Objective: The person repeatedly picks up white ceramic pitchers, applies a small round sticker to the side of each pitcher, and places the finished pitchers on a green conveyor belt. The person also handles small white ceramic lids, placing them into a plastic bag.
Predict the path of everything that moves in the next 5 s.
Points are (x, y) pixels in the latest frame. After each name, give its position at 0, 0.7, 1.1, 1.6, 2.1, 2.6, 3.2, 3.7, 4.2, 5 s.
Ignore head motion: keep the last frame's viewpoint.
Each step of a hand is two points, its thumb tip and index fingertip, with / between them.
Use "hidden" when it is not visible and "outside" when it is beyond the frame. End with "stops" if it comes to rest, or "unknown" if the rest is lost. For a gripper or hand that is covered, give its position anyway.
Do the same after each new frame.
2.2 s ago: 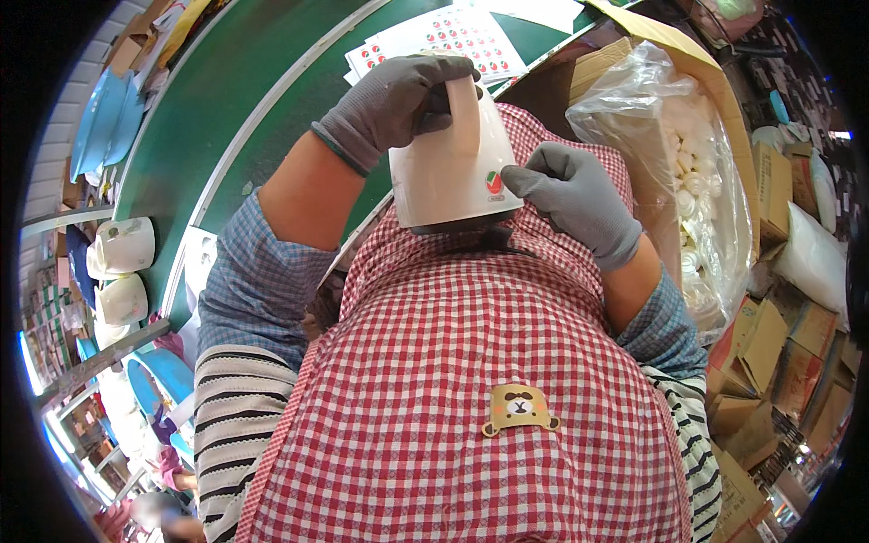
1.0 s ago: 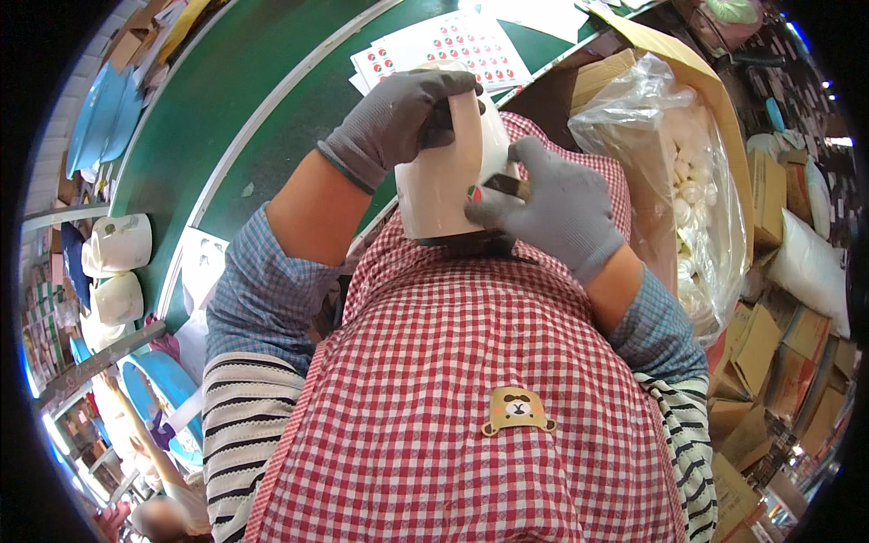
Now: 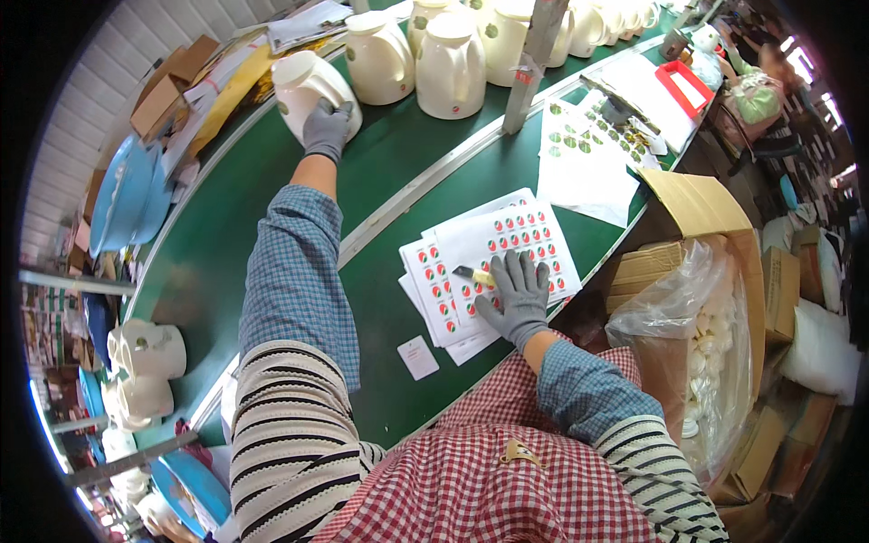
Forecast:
white pitcher: (152, 349) (152, 349) (152, 349) (152, 349) (152, 349) (152, 349) (158, 341) (214, 291) (533, 459) (535, 422)
white screw lid: hidden hidden hidden hidden (690, 381) (595, 461) (562, 469) (572, 422) (568, 366) (676, 434)
left hand: (349, 102)/(336, 108) (500, 323)/(512, 293) (495, 397)/(511, 376) (497, 397)/(512, 377) (508, 396)/(521, 378) (279, 299)/(271, 284) (148, 342)/(135, 346) (198, 306)/(189, 289) (485, 463)/(530, 453) (488, 467)/(498, 452)
right hand: (481, 303)/(498, 259) (508, 288)/(530, 249) (684, 359)/(690, 350) (608, 373)/(615, 352) (679, 387)/(700, 365) (591, 485)/(592, 436) (565, 495)/(558, 438) (565, 452)/(578, 373) (605, 358)/(564, 319) (690, 454)/(705, 385)

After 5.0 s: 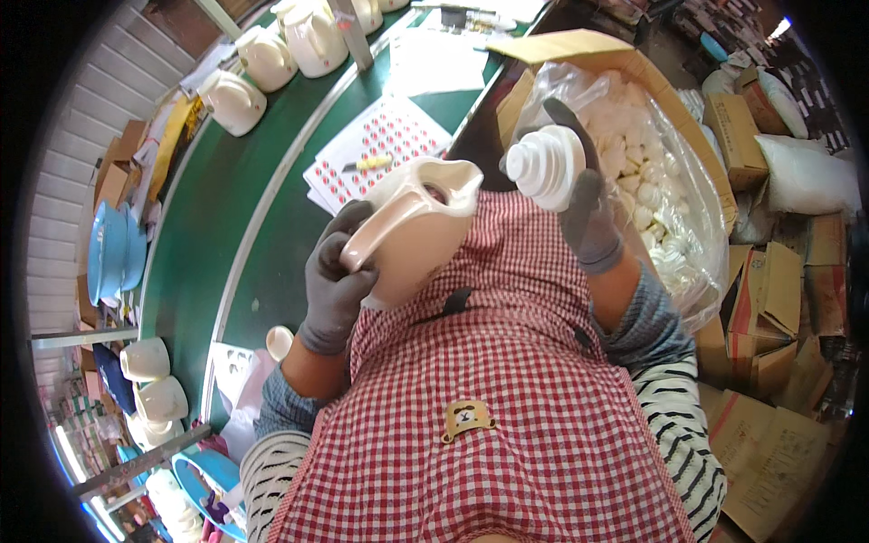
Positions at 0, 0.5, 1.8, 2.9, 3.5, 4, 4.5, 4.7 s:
white pitcher: (414, 231) (429, 246) (431, 248) (258, 212) (274, 221) stops
white screw lid: (546, 167) (478, 217) (492, 225) (213, 190) (245, 213) stops
left hand: (369, 273)/(368, 251) (386, 291)/(383, 274) (412, 299)/(411, 279) (269, 239)/(259, 238) (313, 258)/(287, 253) (412, 223)/(392, 193) stops
right hand: (570, 172)/(548, 114) (481, 267)/(460, 169) (496, 245)/(481, 176) (388, 175)/(394, 154) (383, 157)/(383, 146) (376, 168)/(391, 162) (372, 171)/(385, 166) (367, 175)/(385, 166)

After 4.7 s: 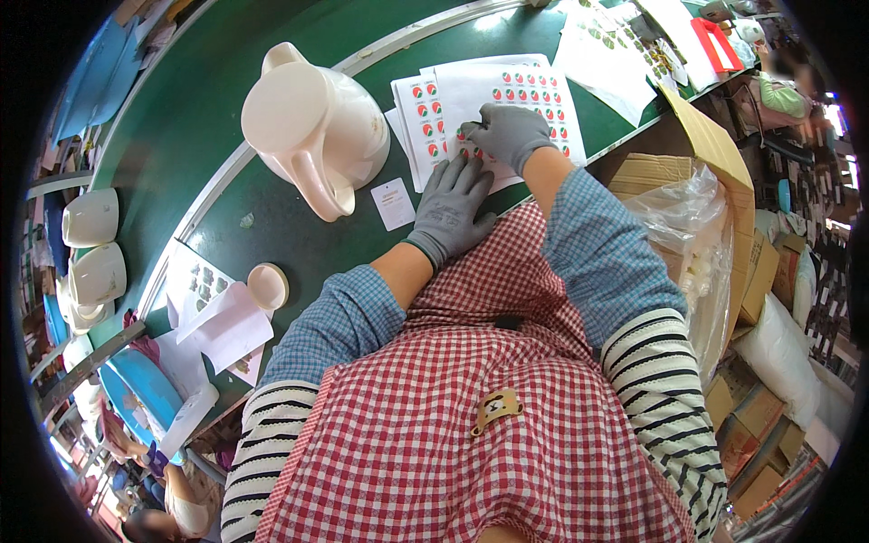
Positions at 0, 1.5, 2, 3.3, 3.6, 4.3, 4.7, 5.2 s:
white pitcher: (318, 130) (512, 289) (538, 304) (544, 312) (544, 313) (517, 249) outside outside
white screw lid: (284, 107) (557, 195) hidden hidden hidden (506, 159) outside outside
yellow utility knife: (474, 129) hidden hidden hidden (601, 358) (632, 283) (490, 112) (489, 123)
round red and green sticker: (462, 134) (607, 351) (563, 364) (547, 346) (543, 342) (499, 289) (487, 97) outside
left hand: (491, 217)/(488, 172) (534, 221)/(542, 228) (604, 253)/(599, 249) (608, 248)/(599, 250) (599, 245)/(593, 242) (458, 152)/(480, 153) (423, 3)/outside outside
right hand: (467, 128)/(488, 126) (620, 335)/(609, 340) (575, 357)/(570, 360) (557, 348)/(582, 341) (562, 350)/(591, 336) (579, 267)/(610, 229) (481, 137)/(505, 98) (488, 154)/(509, 113)

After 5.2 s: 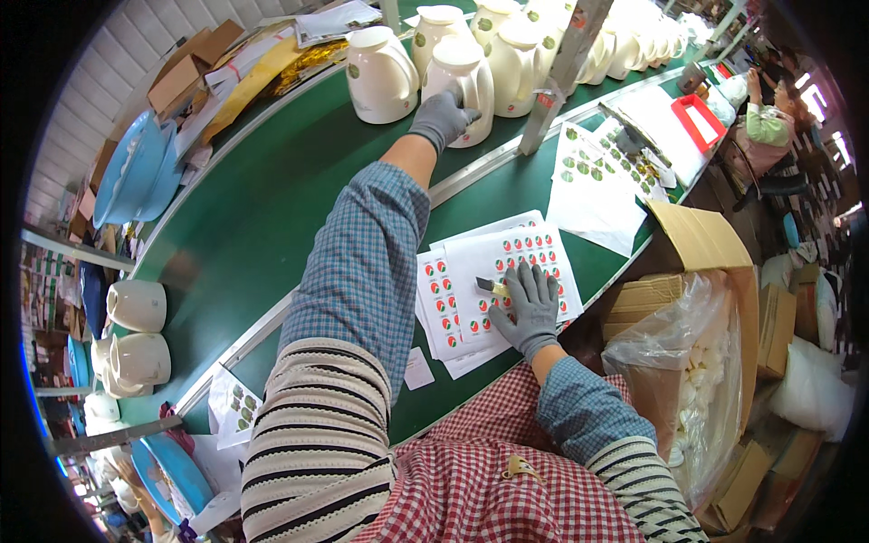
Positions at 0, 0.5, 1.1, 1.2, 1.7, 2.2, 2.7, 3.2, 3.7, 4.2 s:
white pitcher: (140, 360) (140, 360) (145, 355) (145, 354) (178, 356) (545, 474) (513, 438) (558, 466) (562, 475) (563, 477)
white screw lid: hidden hidden hidden hidden hidden hidden hidden (715, 479) (622, 510) (611, 534)
left hand: (479, 116)/(462, 103) (316, 210)/(302, 191) (142, 360)/(120, 354) (143, 358)/(124, 350) (175, 332)/(161, 319) (496, 486)/(497, 478) (459, 450)/(453, 412) (514, 481)/(504, 459) (535, 481)/(525, 469) (546, 483)/(531, 473)
right hand: (496, 310)/(513, 269) (511, 297)/(524, 257) (657, 403)/(670, 385) (660, 412)/(670, 395) (639, 399)/(646, 378) (718, 458)/(723, 448) (649, 446)/(656, 434) (680, 442)/(702, 423) (599, 508)/(639, 493) (602, 506)/(614, 485)

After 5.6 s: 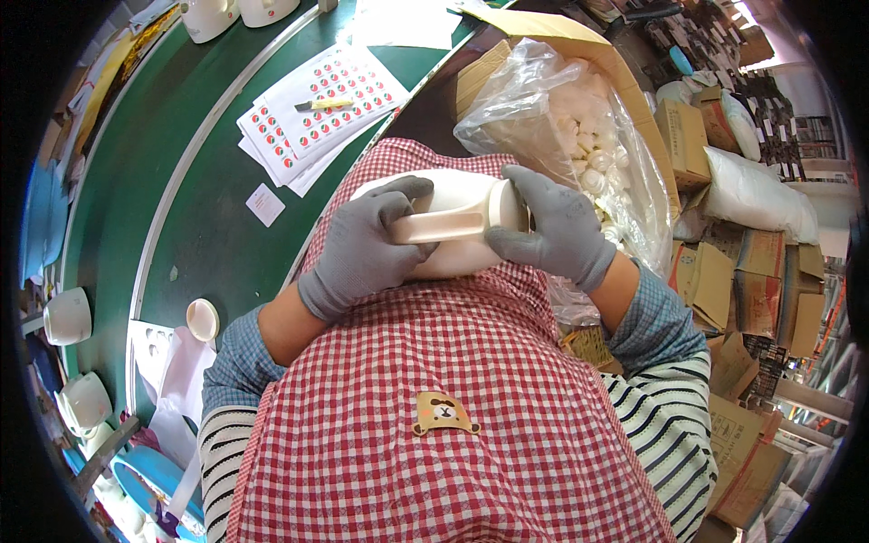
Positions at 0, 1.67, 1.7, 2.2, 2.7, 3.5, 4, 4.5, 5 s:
white pitcher: (437, 224) (180, 181) (180, 181) (180, 181) (180, 181) (180, 181) (254, 197) (355, 214) (355, 216)
white screw lid: (506, 213) (147, 169) (147, 169) (147, 169) (147, 169) (147, 169) (193, 127) (325, 128) (321, 130)
yellow utility knife: (324, 103) (328, 109) (325, 115) (324, 129) (348, 136) (402, 155) (429, 203) (418, 213) (406, 223)
round red and green sticker: hidden (324, 137) (324, 137) (324, 137) (343, 136) (384, 135) (404, 172) (392, 247) (377, 242)
left hand: (432, 240)/(404, 231) (309, 228)/(300, 208) (319, 216)/(310, 192) (342, 186)/(332, 160) (344, 186)/(334, 159) (219, 256)/(210, 253) (213, 164)/(230, 160) (346, 159)/(363, 136) (353, 166)/(361, 131)
right hand: (492, 243)/(507, 154) (330, 106)/(338, 107) (328, 112)/(339, 114) (326, 130)/(338, 126) (321, 135)/(337, 128) (384, 130)/(398, 141) (410, 163)/(420, 175) (398, 235)/(414, 240) (386, 233)/(412, 230)

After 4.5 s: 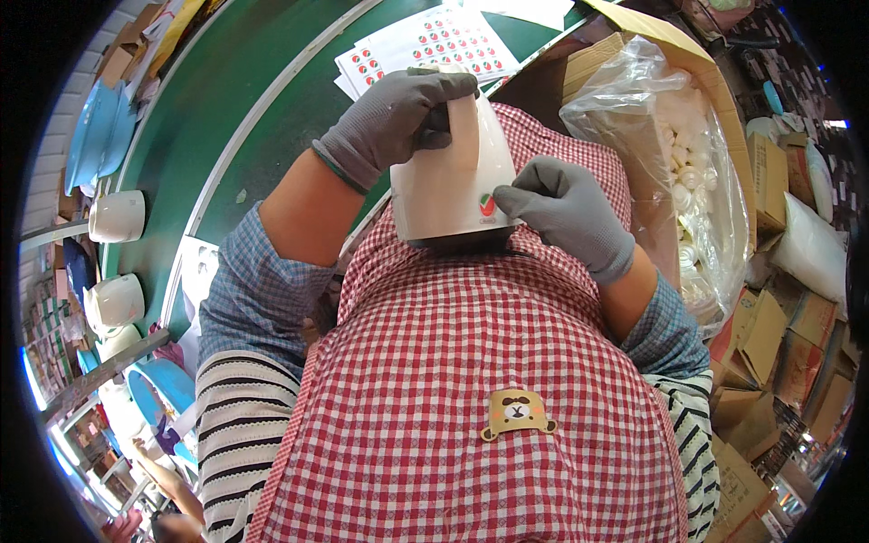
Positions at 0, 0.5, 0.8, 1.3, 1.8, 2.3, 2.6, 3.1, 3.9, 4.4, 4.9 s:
white pitcher: (452, 166) (451, 167) (448, 168) (437, 164) (278, 19) outside outside outside stops
white screw lid: (437, 72) (433, 73) (433, 73) (313, 11) outside outside outside outside outside outside hidden
white screw lid: hidden hidden hidden hidden hidden hidden hidden hidden hidden (684, 165) (542, 226)
yellow utility knife: (522, 174) (509, 181) (502, 186) (498, 204) (426, 68) (433, 82) (438, 86) (433, 75) stops
round red and green sticker: (487, 205) (472, 197) (470, 198) (453, 198) (314, 43) hidden hidden hidden hidden hidden hidden
left hand: (453, 109)/(473, 90) (460, 116)/(471, 85) (454, 118)/(470, 92) (430, 98)/(444, 98) (304, 10)/(302, 16) outside outside (475, 133)/(481, 104) (434, 161)/(446, 145) (386, 171)/(390, 155) (202, 150)/(198, 145)
right hand: (498, 193)/(510, 204) (483, 190)/(509, 193) (477, 195)/(518, 181) (468, 217)/(497, 118) (418, 78)/(436, 45) (428, 100)/(443, 63) (436, 102)/(449, 65) (486, 64)/(495, 40) (631, 150)/(651, 144) (667, 163)/(680, 157) (556, 227)/(532, 211)

